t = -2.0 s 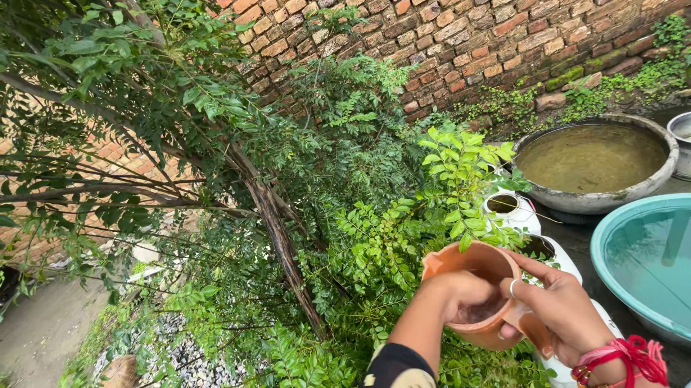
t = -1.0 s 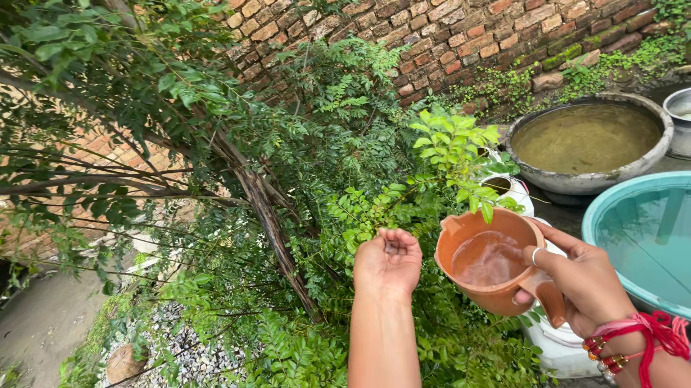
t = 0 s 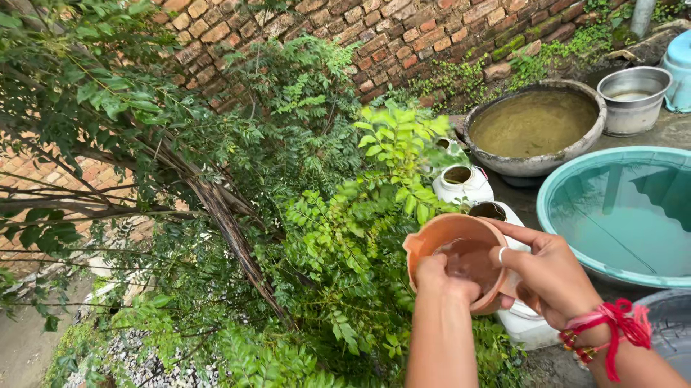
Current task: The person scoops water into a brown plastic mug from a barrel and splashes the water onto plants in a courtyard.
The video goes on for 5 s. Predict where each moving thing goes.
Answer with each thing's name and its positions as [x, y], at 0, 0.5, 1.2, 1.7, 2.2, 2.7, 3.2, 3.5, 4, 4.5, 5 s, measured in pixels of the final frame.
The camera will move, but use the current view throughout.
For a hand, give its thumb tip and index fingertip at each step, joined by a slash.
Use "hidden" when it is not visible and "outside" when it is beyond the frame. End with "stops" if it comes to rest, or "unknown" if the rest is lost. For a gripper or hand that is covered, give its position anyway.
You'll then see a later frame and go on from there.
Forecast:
brown plastic mug: [459, 262] [472, 258] [460, 268] [457, 284] [464, 258] [467, 254] [439, 280] [458, 275] [460, 268] [432, 279] [433, 290]
left hand: [444, 253]/[454, 235] [376, 251]/[370, 253] [413, 249]/[420, 243] [411, 261]/[416, 265] [364, 277]/[361, 281] [398, 266]/[402, 252] [429, 262]/[438, 249] [385, 255]/[377, 261] [342, 280]/[340, 275] [417, 262]/[423, 254] [395, 264]/[395, 266]
right hand: [497, 253]/[482, 227] [505, 248]/[495, 225] [483, 254]/[472, 232] [476, 268]/[459, 243] [498, 247]/[487, 223] [501, 245]/[490, 221] [469, 272]/[453, 243] [483, 259]/[473, 238] [494, 254]/[483, 231] [458, 268]/[447, 243] [450, 279]/[440, 252]

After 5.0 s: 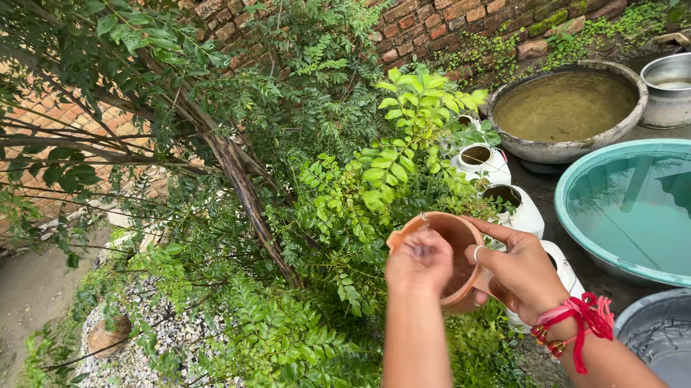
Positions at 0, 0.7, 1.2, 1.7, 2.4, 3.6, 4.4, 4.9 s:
brown plastic mug: [448, 261] [426, 259] [420, 259] [440, 251] [429, 245] [472, 238] [470, 232] [430, 259]
left hand: [411, 235]/[411, 236] [360, 230]/[368, 227] [406, 238]/[415, 234] [396, 208]/[391, 209] [350, 189]/[350, 182] [403, 211]/[398, 212] [391, 225]/[393, 221] [428, 246]/[439, 233]
right hand: [467, 252]/[460, 225] [445, 250]/[438, 224] [444, 252]/[436, 223] [458, 237]/[456, 216] [456, 231]/[450, 211] [500, 227]/[494, 203] [497, 223]/[491, 198] [456, 242]/[446, 219]

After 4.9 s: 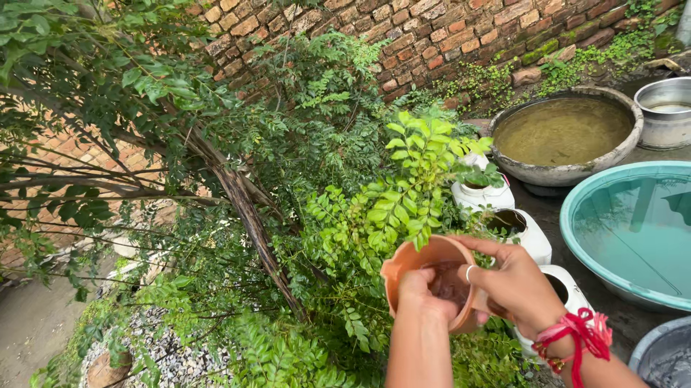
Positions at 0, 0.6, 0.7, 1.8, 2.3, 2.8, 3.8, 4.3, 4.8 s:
brown plastic mug: [435, 283] [473, 252] [477, 247] [445, 278] [465, 266] [473, 270] [478, 280] [496, 248] [481, 265]
left hand: [431, 268]/[442, 256] [391, 241]/[386, 245] [389, 258]/[387, 259] [427, 249]/[430, 245] [362, 257]/[359, 258] [427, 244]/[434, 235] [446, 239]/[441, 242] [417, 257]/[418, 257] [432, 248]/[434, 240]
right hand: [459, 266]/[448, 243] [500, 245]/[495, 219] [506, 241]/[504, 215] [469, 264]/[459, 240] [491, 252]/[483, 228] [488, 255]/[484, 231] [494, 261]/[483, 242] [527, 235]/[524, 211] [502, 249]/[495, 227]

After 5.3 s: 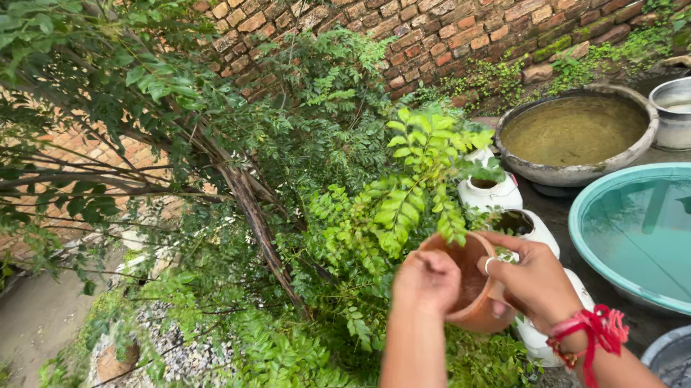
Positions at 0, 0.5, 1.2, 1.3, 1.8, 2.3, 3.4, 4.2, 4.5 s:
brown plastic mug: [466, 280] [431, 284] [409, 297] [402, 294] [396, 293] [394, 303] [402, 294] stops
left hand: [423, 249]/[428, 241] [340, 224]/[345, 223] [424, 287]/[417, 287] [395, 266]/[391, 264] [406, 272]/[411, 274] [375, 251]/[377, 250] [340, 191]/[342, 196] [335, 202]/[341, 214] [388, 252]/[390, 262]
right hand: [481, 262]/[472, 242] [444, 266]/[445, 248] [421, 275]/[416, 252] [421, 274]/[418, 252] [414, 273]/[413, 252] [420, 280]/[413, 260] [430, 271]/[422, 250] stops

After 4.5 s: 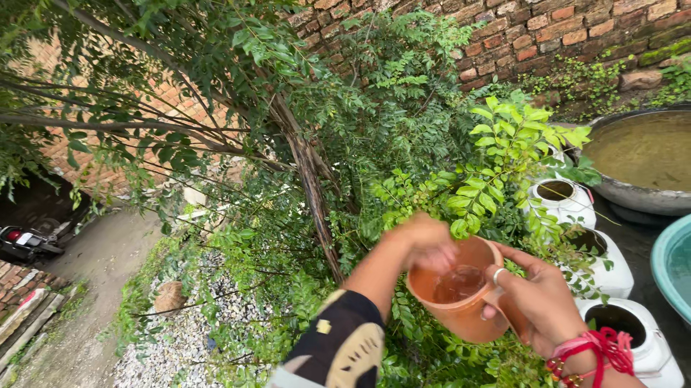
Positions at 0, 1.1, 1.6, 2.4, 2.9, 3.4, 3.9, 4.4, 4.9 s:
brown plastic mug: [459, 287] [442, 292] [438, 295] [460, 286] [471, 292] [458, 292] [454, 302] [445, 302] [460, 297]
left hand: [448, 241]/[449, 251] [474, 299]/[478, 310] [358, 198]/[358, 202] [404, 179]/[406, 177] [497, 293]/[501, 285] [447, 255]/[454, 271] [400, 228]/[411, 242] [481, 310]/[489, 316] [375, 220]/[382, 222]
right hand: [494, 269]/[486, 249] [474, 278]/[465, 256] [468, 278]/[460, 258] [493, 270]/[485, 250] [498, 274]/[489, 251] [490, 275]/[481, 253] [480, 285]/[474, 264] [473, 286]/[465, 266] [488, 282]/[482, 261]

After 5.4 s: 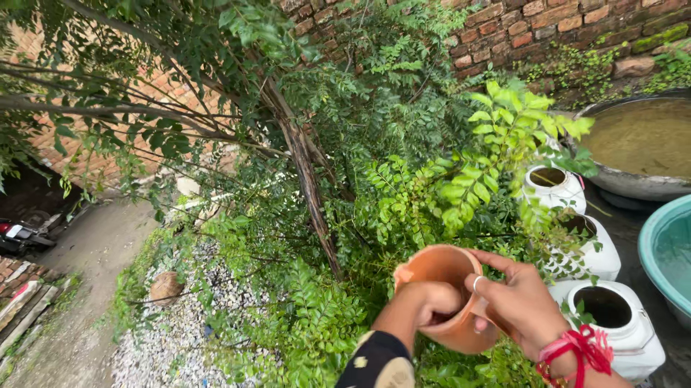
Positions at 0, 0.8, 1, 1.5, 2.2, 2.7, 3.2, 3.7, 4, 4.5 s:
brown plastic mug: [446, 297] [477, 276] [474, 278] [479, 286] [490, 278] [491, 285] [512, 280] [549, 261] [572, 254] [607, 253]
left hand: [472, 293]/[474, 301] [380, 216]/[373, 220] [449, 239]/[451, 244] [470, 252]/[477, 249] [432, 241]/[431, 251] [518, 270]/[504, 279] [419, 233]/[421, 245] [487, 241]/[477, 228] [491, 244]/[482, 215] [519, 248]/[514, 220]
right hand: [470, 278]/[464, 256] [503, 260]/[501, 241] [501, 264]/[495, 243] [507, 268]/[501, 248] [518, 261]/[513, 247] [516, 266]/[510, 247] [532, 261]/[534, 243] [562, 244]/[579, 207] [565, 260]/[568, 193] [605, 237]/[609, 187]

